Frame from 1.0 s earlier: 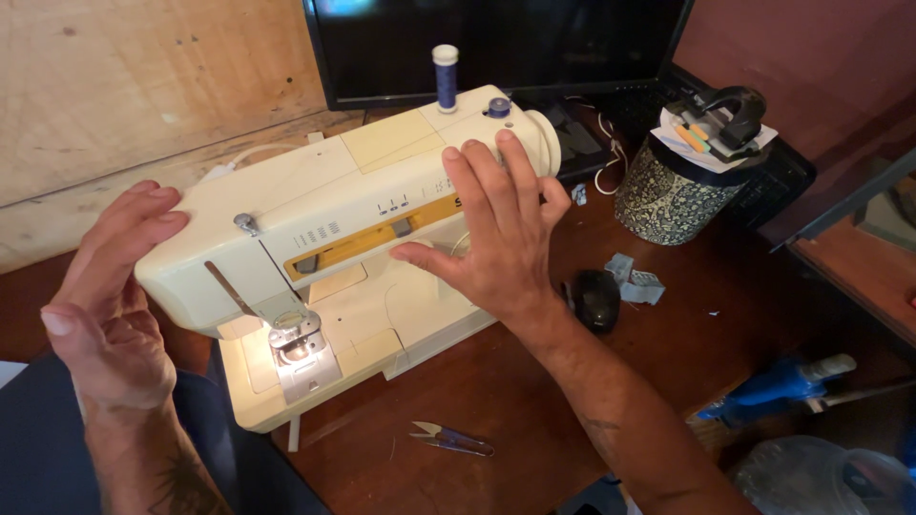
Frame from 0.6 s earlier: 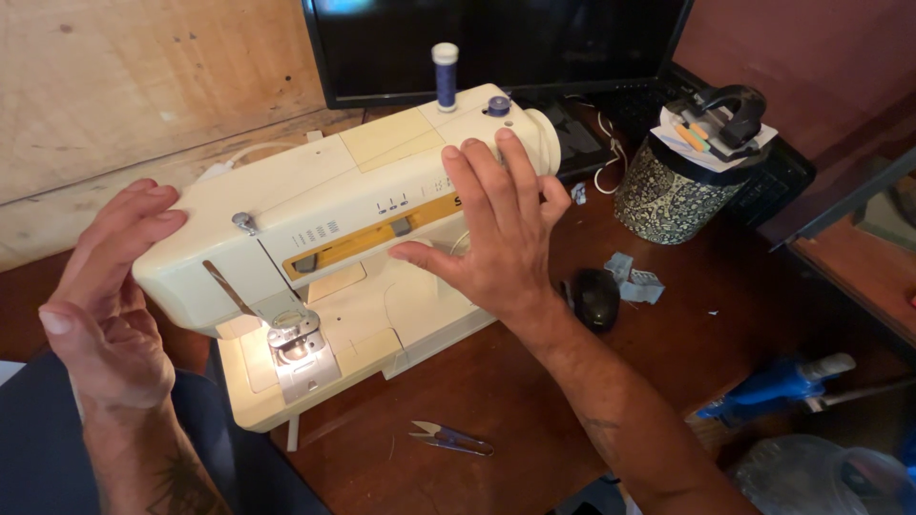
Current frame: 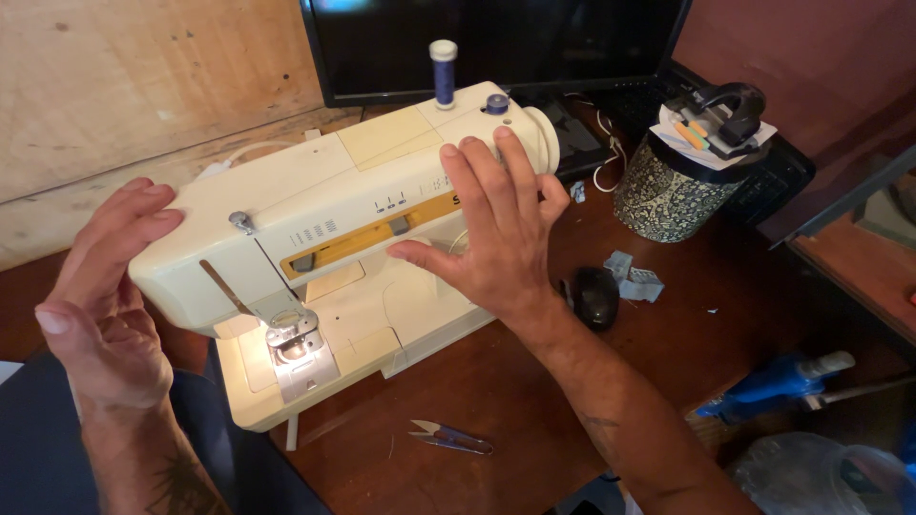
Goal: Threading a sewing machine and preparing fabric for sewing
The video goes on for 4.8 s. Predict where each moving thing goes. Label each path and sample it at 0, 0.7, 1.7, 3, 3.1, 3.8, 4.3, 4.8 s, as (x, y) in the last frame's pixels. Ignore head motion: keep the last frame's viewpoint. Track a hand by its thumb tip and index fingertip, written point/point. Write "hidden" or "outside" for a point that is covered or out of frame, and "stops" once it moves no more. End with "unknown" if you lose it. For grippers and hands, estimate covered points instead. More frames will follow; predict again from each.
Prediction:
blue-handled thread snips: (451, 438) (451, 438) (451, 438) (451, 438) (451, 438) (451, 438) (487, 319) (532, 174)
left hand: (40, 313)/(173, 227) (40, 313)/(173, 226) (41, 313)/(173, 227) (152, 268)/(179, 220) (153, 267)/(180, 220) (154, 258)/(181, 214) (196, 208)/(203, 188) (400, 136)/(400, 125)
right hand: (387, 249)/(448, 155) (387, 250)/(448, 155) (386, 251)/(448, 156) (387, 250)/(450, 155) (387, 250)/(451, 154) (440, 258)/(467, 174) (447, 425)/(457, 429) (516, 182)/(522, 148)

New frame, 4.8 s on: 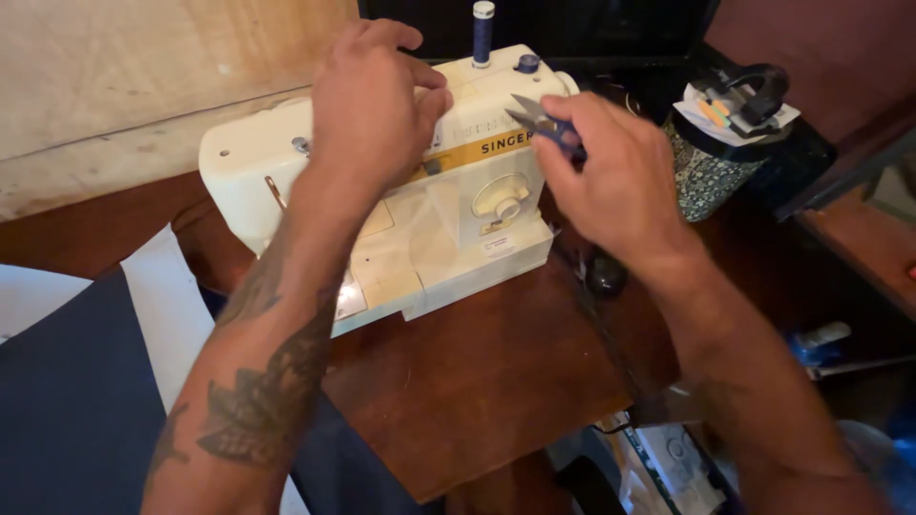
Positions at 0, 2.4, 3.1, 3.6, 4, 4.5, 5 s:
blue-handled thread snips: (551, 126) (481, 336) stops
small bobbin of blue thread: (527, 63) hidden hidden (295, 358) (309, 332) (352, 365) (397, 397)
left hand: (436, 94)/(436, 85) (368, 47)/(379, 50) (190, 354)/(207, 356) (296, 373)/(301, 329) (318, 342)/(283, 294) (351, 372)/(320, 326) (395, 486)/(383, 452)
right hand: (537, 140)/(545, 110) (481, 342)/(474, 301) (462, 355)/(454, 322) (359, 319)/(344, 306) (353, 338)/(345, 327) (364, 367)/(364, 376) (440, 405)/(450, 404)

